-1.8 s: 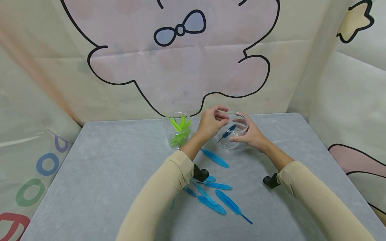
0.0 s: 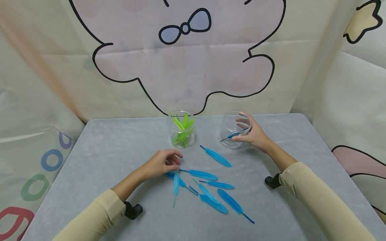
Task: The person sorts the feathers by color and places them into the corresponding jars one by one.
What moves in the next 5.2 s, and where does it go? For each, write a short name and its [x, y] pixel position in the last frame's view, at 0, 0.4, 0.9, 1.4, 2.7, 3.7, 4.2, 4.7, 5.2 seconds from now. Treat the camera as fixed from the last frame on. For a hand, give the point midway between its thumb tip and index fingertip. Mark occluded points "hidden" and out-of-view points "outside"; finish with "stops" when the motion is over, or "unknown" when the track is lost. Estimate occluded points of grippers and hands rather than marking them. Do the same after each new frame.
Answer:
pale blue feather: [176, 185] [176, 185] [177, 186] [178, 182] [215, 145] [224, 115] [227, 110] [230, 111] [231, 120]
left hand: [183, 164] [181, 167] [182, 168] [184, 164] [216, 130] [223, 98] [226, 93] [229, 95] [233, 107]

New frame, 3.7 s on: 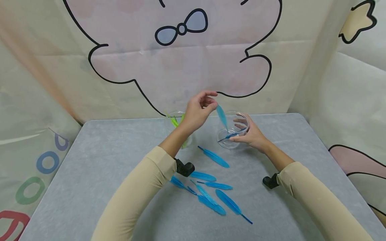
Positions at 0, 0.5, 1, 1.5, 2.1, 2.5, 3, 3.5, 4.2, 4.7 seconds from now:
pale blue feather: [222, 116] [225, 111] [227, 111] [228, 121] [229, 134] stops
left hand: [221, 99] [223, 94] [226, 96] [230, 108] [234, 117] [230, 119] [212, 145] [196, 169] [193, 188] [192, 188]

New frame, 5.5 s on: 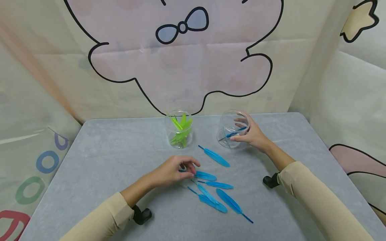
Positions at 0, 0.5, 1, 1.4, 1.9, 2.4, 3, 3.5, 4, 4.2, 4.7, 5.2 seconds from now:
blue feather: [185, 171] [204, 155] [212, 142] [220, 128] [226, 115] [230, 110] [234, 114] [229, 124] [230, 134] stops
left hand: [200, 172] [214, 152] [227, 131] [236, 113] [239, 98] [239, 94] [243, 98] [240, 109] [239, 110] [237, 112] [226, 129] [212, 153]

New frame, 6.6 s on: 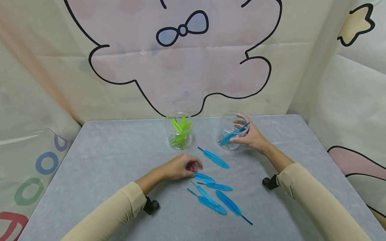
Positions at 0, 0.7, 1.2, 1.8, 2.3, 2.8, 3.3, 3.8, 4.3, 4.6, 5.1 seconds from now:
blue feather: [201, 177] [205, 170] [214, 137] [225, 116] [232, 105] [237, 102] [235, 111] [234, 116] [234, 128] stops
left hand: [201, 173] [205, 165] [213, 137] [224, 115] [231, 105] [236, 102] [235, 110] [234, 115] [234, 117] [229, 121] [219, 140]

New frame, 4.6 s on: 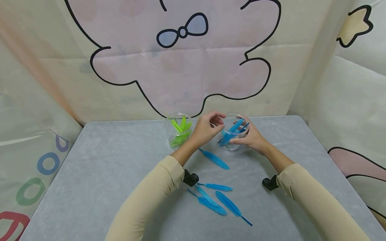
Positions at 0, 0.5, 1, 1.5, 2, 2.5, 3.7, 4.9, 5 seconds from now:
blue feather: [215, 159] [215, 159] [215, 159] [216, 160] [217, 161] [218, 158] [219, 136] [234, 103] [234, 103]
left hand: [228, 122] [219, 141] [215, 151] [215, 154] [215, 154] [217, 154] [220, 137] [236, 106] [236, 106]

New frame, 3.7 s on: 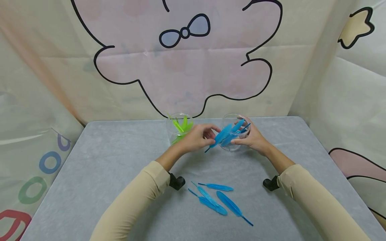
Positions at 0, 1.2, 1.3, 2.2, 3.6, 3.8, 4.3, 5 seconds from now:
blue feather: [221, 137] [236, 103] [236, 104] [235, 113] [231, 127] stops
left hand: [221, 137] [237, 106] [237, 106] [236, 118] [225, 143] [221, 151] [208, 168] [200, 188]

